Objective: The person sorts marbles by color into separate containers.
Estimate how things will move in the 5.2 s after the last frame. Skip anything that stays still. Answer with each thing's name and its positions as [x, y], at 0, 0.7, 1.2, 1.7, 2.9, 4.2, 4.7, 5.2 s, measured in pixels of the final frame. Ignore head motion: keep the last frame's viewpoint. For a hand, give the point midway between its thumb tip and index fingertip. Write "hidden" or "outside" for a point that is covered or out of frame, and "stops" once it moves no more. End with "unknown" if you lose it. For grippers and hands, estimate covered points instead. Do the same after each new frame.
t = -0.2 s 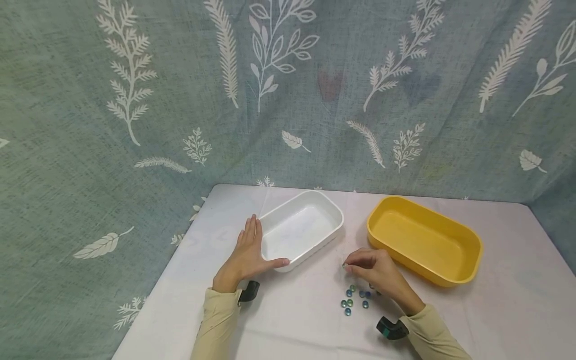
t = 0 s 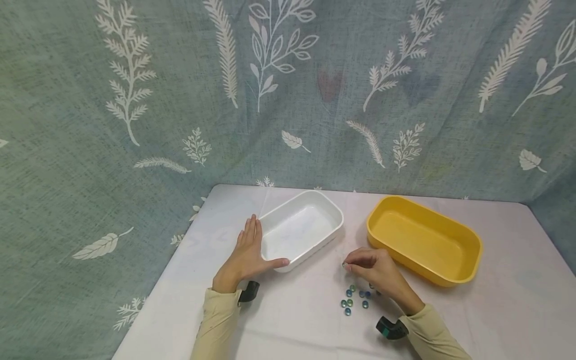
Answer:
green glass marble: [345, 265] [347, 261] [346, 240] [333, 230] [312, 219] [300, 223] [274, 241] [274, 241]
right hand: [333, 264] [335, 258] [332, 237] [322, 225] [304, 213] [293, 220] [296, 215] [312, 214]

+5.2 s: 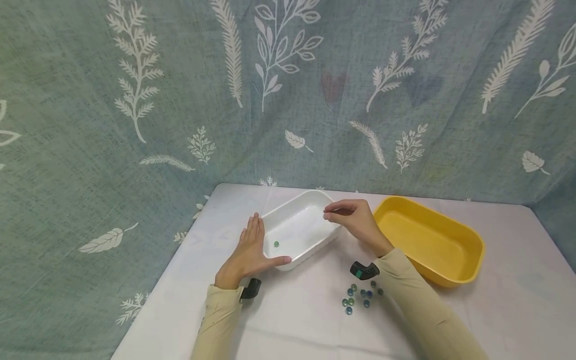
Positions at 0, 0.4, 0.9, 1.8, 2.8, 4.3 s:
green glass marble: [354, 287] [354, 287] [354, 287] [354, 287] [354, 285] [356, 273]
right hand: [314, 213] [330, 225] [345, 240] [348, 271] [343, 282] [345, 272]

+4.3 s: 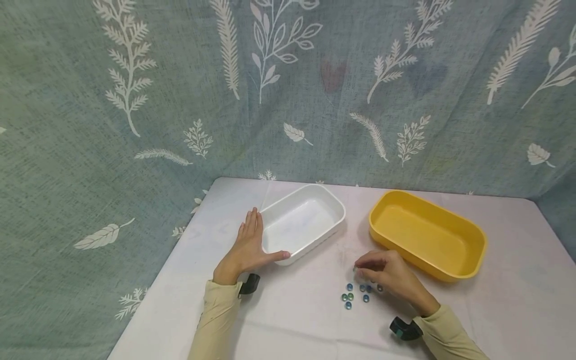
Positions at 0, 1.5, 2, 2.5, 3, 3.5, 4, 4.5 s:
green glass marble: [356, 269] [345, 237] [330, 227] [318, 221] [310, 217] [309, 218] [283, 231] [283, 231]
right hand: [344, 268] [335, 232] [323, 220] [311, 212] [303, 209] [302, 211] [302, 209] [312, 208]

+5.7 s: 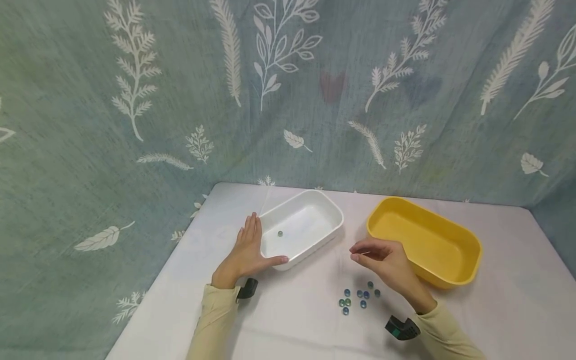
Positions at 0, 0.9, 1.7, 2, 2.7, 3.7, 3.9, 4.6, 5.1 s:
green glass marble: [347, 302] [347, 302] [347, 302] [348, 300] [352, 293] [344, 254] [339, 245] [313, 226] [300, 224]
right hand: [341, 254] [343, 291] [338, 302] [336, 303] [340, 296] [337, 254] [331, 244] [308, 224] [296, 221]

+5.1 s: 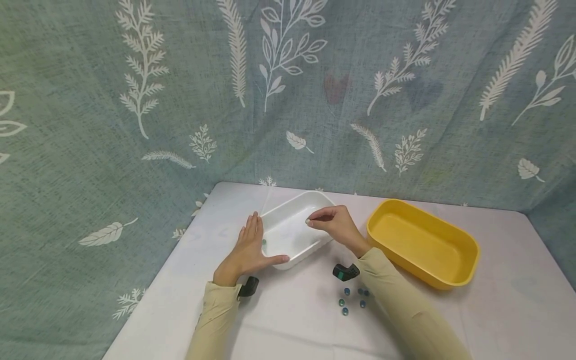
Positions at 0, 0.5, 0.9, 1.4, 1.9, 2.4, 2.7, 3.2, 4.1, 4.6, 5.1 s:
green glass marble: [308, 221] [306, 223] [335, 230] stops
right hand: [298, 221] [295, 223] [296, 221] [305, 220] [325, 240] [333, 274] [333, 289] [333, 298] [333, 302] [331, 302] [334, 297]

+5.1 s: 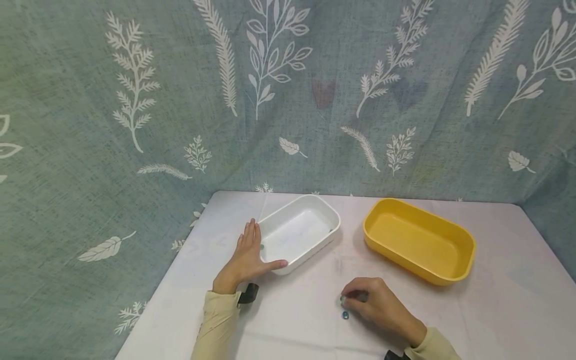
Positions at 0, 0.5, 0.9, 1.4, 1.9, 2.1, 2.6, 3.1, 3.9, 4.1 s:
green glass marble: [343, 299] [343, 276] [336, 254] [324, 238] [314, 227] [310, 224] [303, 226] [300, 233] hidden hidden
right hand: [332, 299] [333, 275] [326, 254] [315, 238] [305, 226] [300, 225] [292, 225] [291, 225] [300, 219] [308, 218]

